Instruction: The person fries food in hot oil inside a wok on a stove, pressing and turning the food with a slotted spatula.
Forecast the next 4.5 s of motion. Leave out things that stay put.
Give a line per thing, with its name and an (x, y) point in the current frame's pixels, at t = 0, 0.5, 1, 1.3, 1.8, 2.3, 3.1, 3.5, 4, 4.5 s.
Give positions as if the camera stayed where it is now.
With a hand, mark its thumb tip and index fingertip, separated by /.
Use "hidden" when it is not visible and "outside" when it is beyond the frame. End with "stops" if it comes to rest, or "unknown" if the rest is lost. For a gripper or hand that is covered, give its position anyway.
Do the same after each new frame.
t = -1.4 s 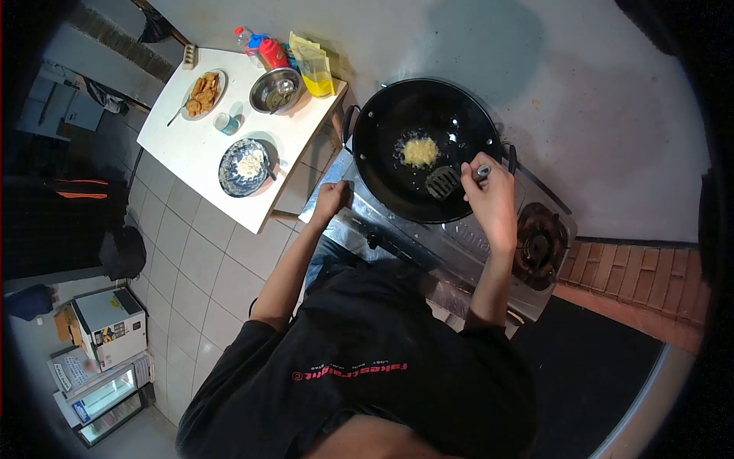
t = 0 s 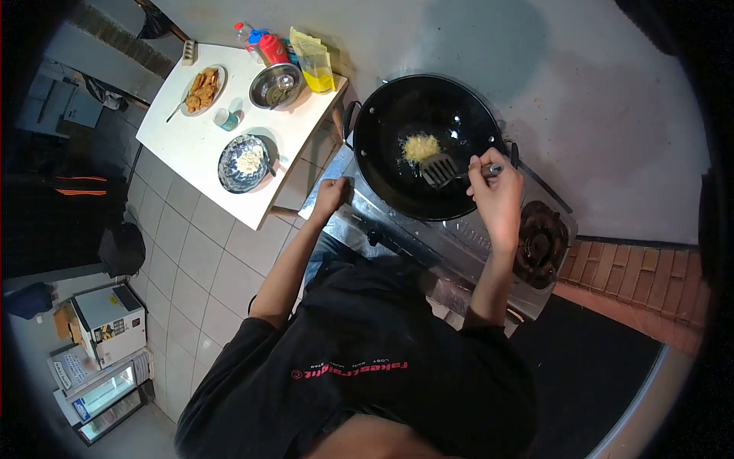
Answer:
right hand: (471, 162)/(482, 176) (471, 162)/(481, 174) (469, 161)/(481, 173) (461, 152)/(472, 164) (462, 155)/(473, 167) (463, 156)/(473, 169) (462, 159)/(472, 172) stops

